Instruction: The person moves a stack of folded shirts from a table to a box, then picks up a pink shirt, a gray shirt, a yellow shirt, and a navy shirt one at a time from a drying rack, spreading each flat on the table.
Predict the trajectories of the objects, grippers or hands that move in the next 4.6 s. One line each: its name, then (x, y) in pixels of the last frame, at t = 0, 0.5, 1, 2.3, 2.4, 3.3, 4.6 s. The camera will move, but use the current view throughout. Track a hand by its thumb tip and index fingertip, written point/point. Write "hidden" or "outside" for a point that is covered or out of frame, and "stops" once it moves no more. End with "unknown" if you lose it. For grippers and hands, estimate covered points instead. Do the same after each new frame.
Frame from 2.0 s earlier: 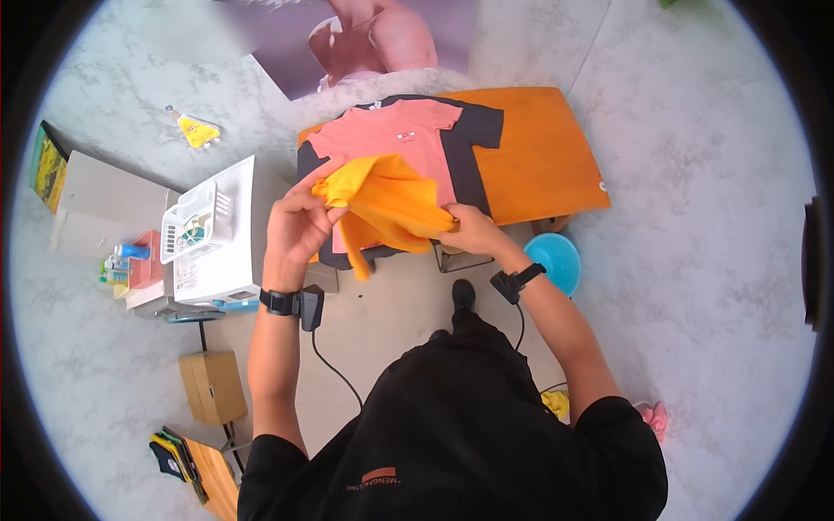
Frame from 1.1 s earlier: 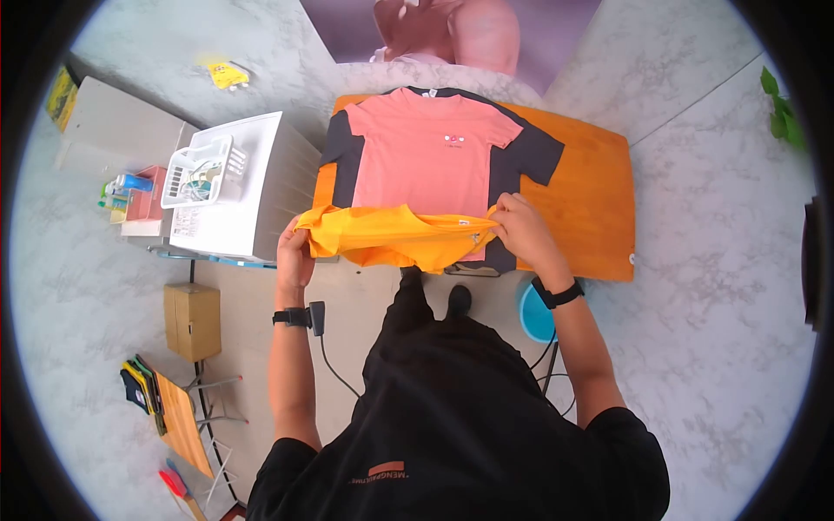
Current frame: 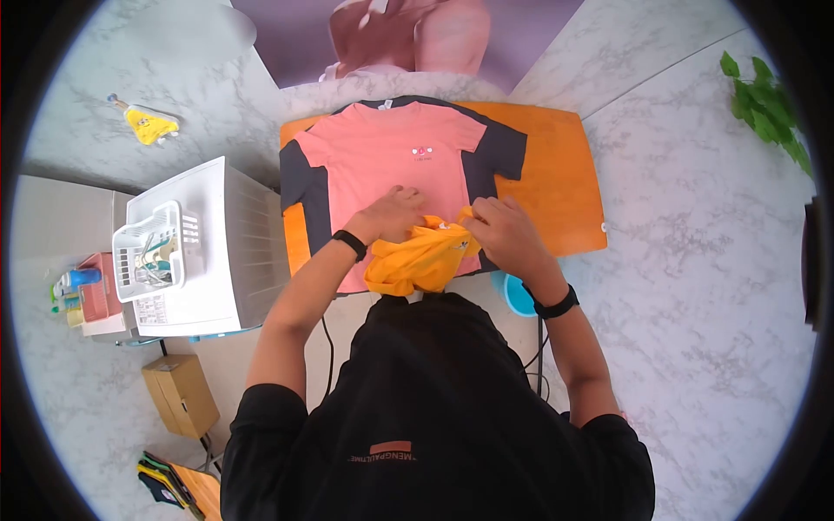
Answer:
yellow T-shirt: (420, 257) (454, 251) (475, 264) (488, 332) (482, 330) (386, 189) (390, 189)
left hand: (406, 234)/(424, 225) (385, 225)/(386, 212) (381, 254)/(376, 240) (252, 369)/(259, 352) (248, 359)/(256, 344) (327, 129)/(320, 129) (333, 260)/(334, 247)
right hand: (480, 231)/(475, 227) (538, 225)/(541, 219) (558, 209)/(553, 202) (615, 267)/(612, 263) (613, 261)/(612, 256) (454, 132)/(459, 131) (446, 258)/(445, 249)

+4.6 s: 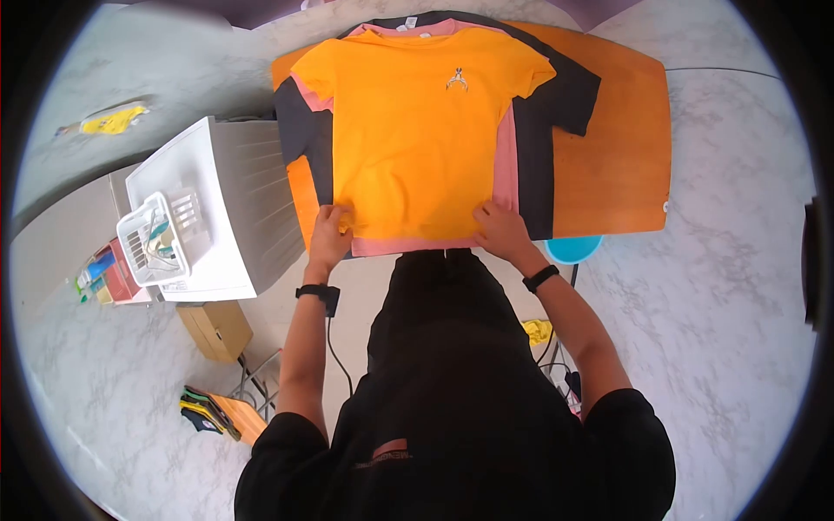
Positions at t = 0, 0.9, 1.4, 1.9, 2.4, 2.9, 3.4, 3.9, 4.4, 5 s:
yellow T-shirt: (414, 137) (431, 148) (431, 151) (430, 144) (428, 139) (429, 140) (427, 138) (430, 140) (430, 139) (429, 128)
left hand: (345, 226)/(346, 210) (319, 239)/(315, 229) (356, 253)/(353, 247) (350, 233)/(346, 230) (302, 84)/(303, 72) (296, 78)/(299, 82) (322, 91)/(324, 95) (314, 97)/(316, 81) (316, 88)/(315, 70) (292, 94)/(282, 71)
right hand: (479, 231)/(480, 218) (539, 222)/(540, 213) (520, 239)/(516, 232) (516, 246)/(516, 236) (521, 220)/(519, 213) (512, 212)/(508, 209) (508, 205)/(505, 202) (520, 159)/(518, 156) (534, 70)/(537, 77) (563, 59)/(559, 55)

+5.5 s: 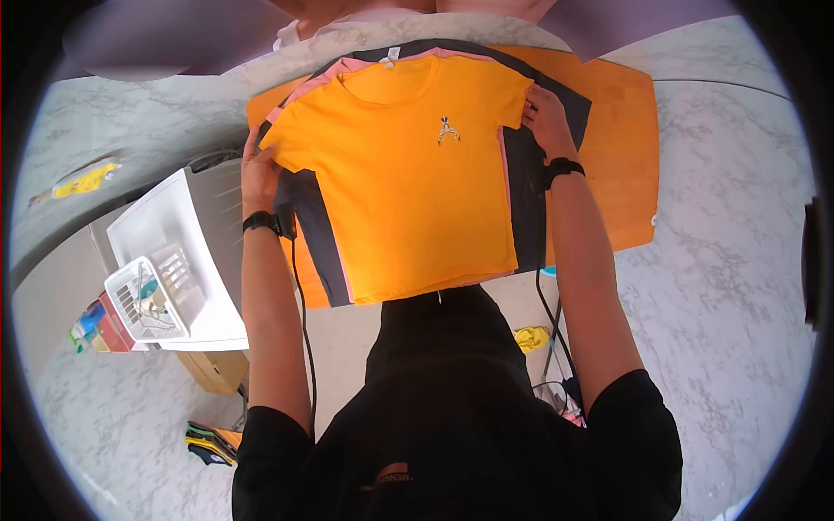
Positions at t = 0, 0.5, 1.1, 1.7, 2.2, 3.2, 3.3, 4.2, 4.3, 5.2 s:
yellow T-shirt: (414, 176) (422, 191) stops
navy "Mighty Strong" T-shirt: hidden hidden hidden (587, 413) (587, 413) (587, 413) (589, 412) (610, 449) (611, 443) (591, 451)
left hand: (273, 146)/(261, 124) (264, 152)/(255, 139) (383, 264)/(389, 237) (415, 301)/(418, 286) (442, 277)/(441, 270) (514, 391)/(514, 388) (528, 405)/(528, 402) (593, 446)/(610, 442) (596, 451)/(611, 447) (607, 518)/(611, 508)
right hand: (527, 88)/(523, 87) (534, 111)/(543, 99) (493, 242)/(476, 224) (519, 322)/(513, 310) (528, 387)/(527, 381) (572, 444)/(578, 443) (584, 446)/(593, 448) (607, 490)/(615, 489) (606, 501)/(613, 501) (598, 498)/(601, 499)

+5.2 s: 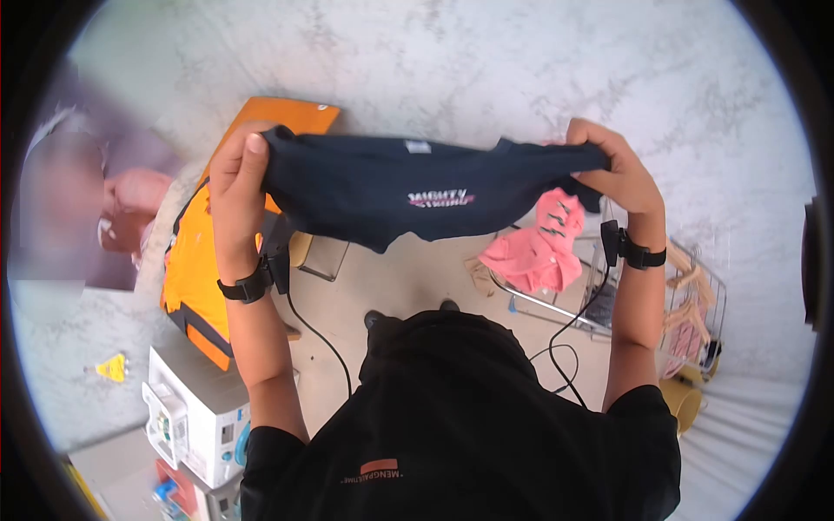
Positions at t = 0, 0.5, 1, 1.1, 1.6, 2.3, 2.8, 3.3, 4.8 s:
navy "Mighty Strong" T-shirt: (424, 189) (268, 263) (240, 304) (235, 307) (218, 306) (234, 288) (220, 282) (200, 261) (228, 268)
left hand: (262, 133)/(287, 129) (169, 245)/(179, 243) (141, 310)/(142, 306) (137, 320)/(139, 317) (142, 339)/(140, 336) (175, 360)/(177, 360) (144, 363)/(146, 363) (131, 296)/(135, 299) (160, 296)/(158, 292)
right hand: (573, 166)/(576, 156) (355, 246)/(289, 229) (277, 280)/(250, 269) (264, 273)/(240, 258) (215, 236)/(199, 233) (231, 178)/(222, 183) (200, 161)/(194, 163) (164, 187)/(169, 183) (194, 197)/(192, 198)

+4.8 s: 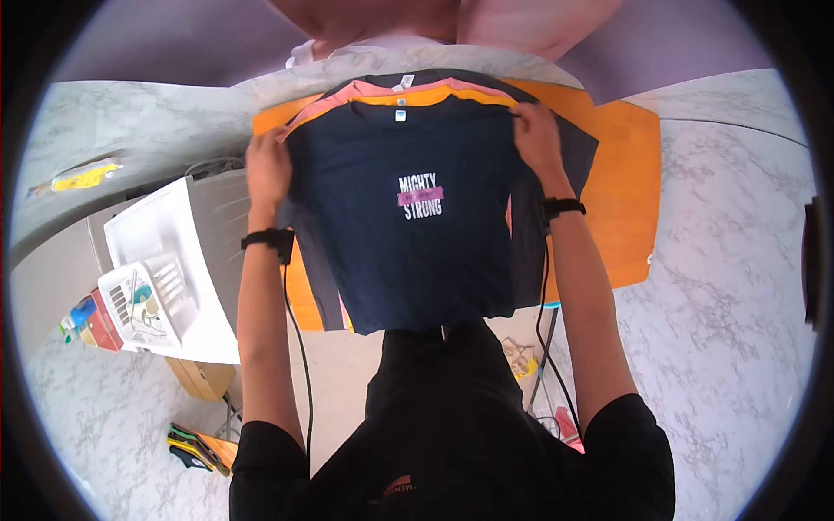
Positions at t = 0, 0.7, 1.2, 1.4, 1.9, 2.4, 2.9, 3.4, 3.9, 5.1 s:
navy "Mighty Strong" T-shirt: (417, 211) (419, 207) (417, 208) (417, 208) (417, 208) (418, 223) (419, 223) (423, 234) (421, 222) (421, 230)
left hand: (280, 142)/(283, 127) (343, 108)/(342, 96) (339, 120)/(336, 101) (335, 239)/(332, 228) (375, 332)/(375, 325) (446, 343)/(442, 330) (448, 314)/(449, 310) (491, 344)/(497, 330) (355, 325)/(348, 315) (336, 344)/(336, 336)
right hand: (521, 119)/(516, 110) (465, 90)/(464, 82) (491, 109)/(488, 99) (531, 222)/(532, 218) (505, 326)/(509, 313) (510, 333)/(510, 326) (508, 338)/(511, 334) (501, 343)/(505, 337) (511, 337)/(514, 331) (521, 320)/(520, 314)

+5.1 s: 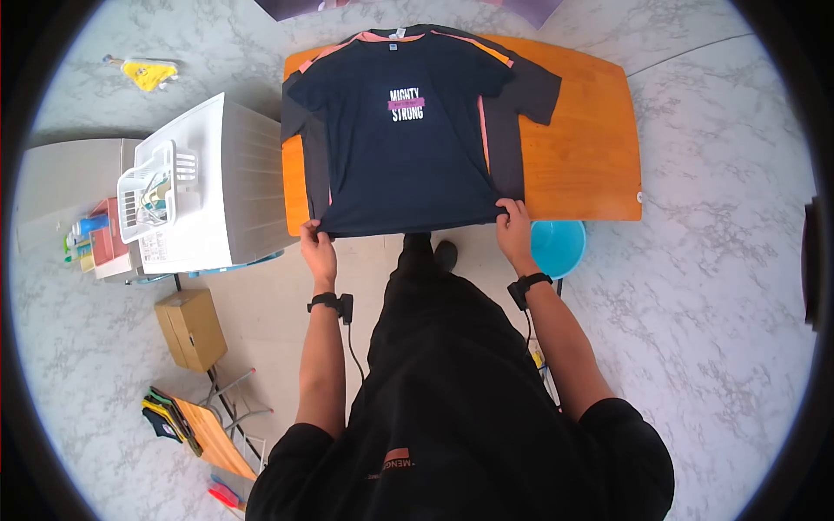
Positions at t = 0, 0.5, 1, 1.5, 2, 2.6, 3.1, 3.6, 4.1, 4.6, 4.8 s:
navy "Mighty Strong" T-shirt: (407, 133) (405, 112) (407, 127) (408, 129) (408, 129) (407, 122) (408, 125) (407, 120) (408, 124) stops
left hand: (319, 233)/(320, 223) (295, 171)/(305, 162) (327, 221)/(336, 215) (328, 231)/(337, 224) (305, 211)/(310, 205) (336, 49)/(338, 44) (352, 50)/(355, 41) (353, 43)/(353, 34) (313, 72)/(314, 66) (296, 69)/(296, 74) (290, 66)/(286, 68)
right hand: (504, 214)/(502, 206) (515, 153)/(505, 148) (501, 204)/(494, 199) (499, 216)/(493, 209) (510, 192)/(506, 187) (440, 36)/(436, 31) (433, 36)/(429, 31) (432, 31)/(430, 25) (501, 59)/(503, 56) (509, 62)/(514, 60) (513, 57)/(518, 56)

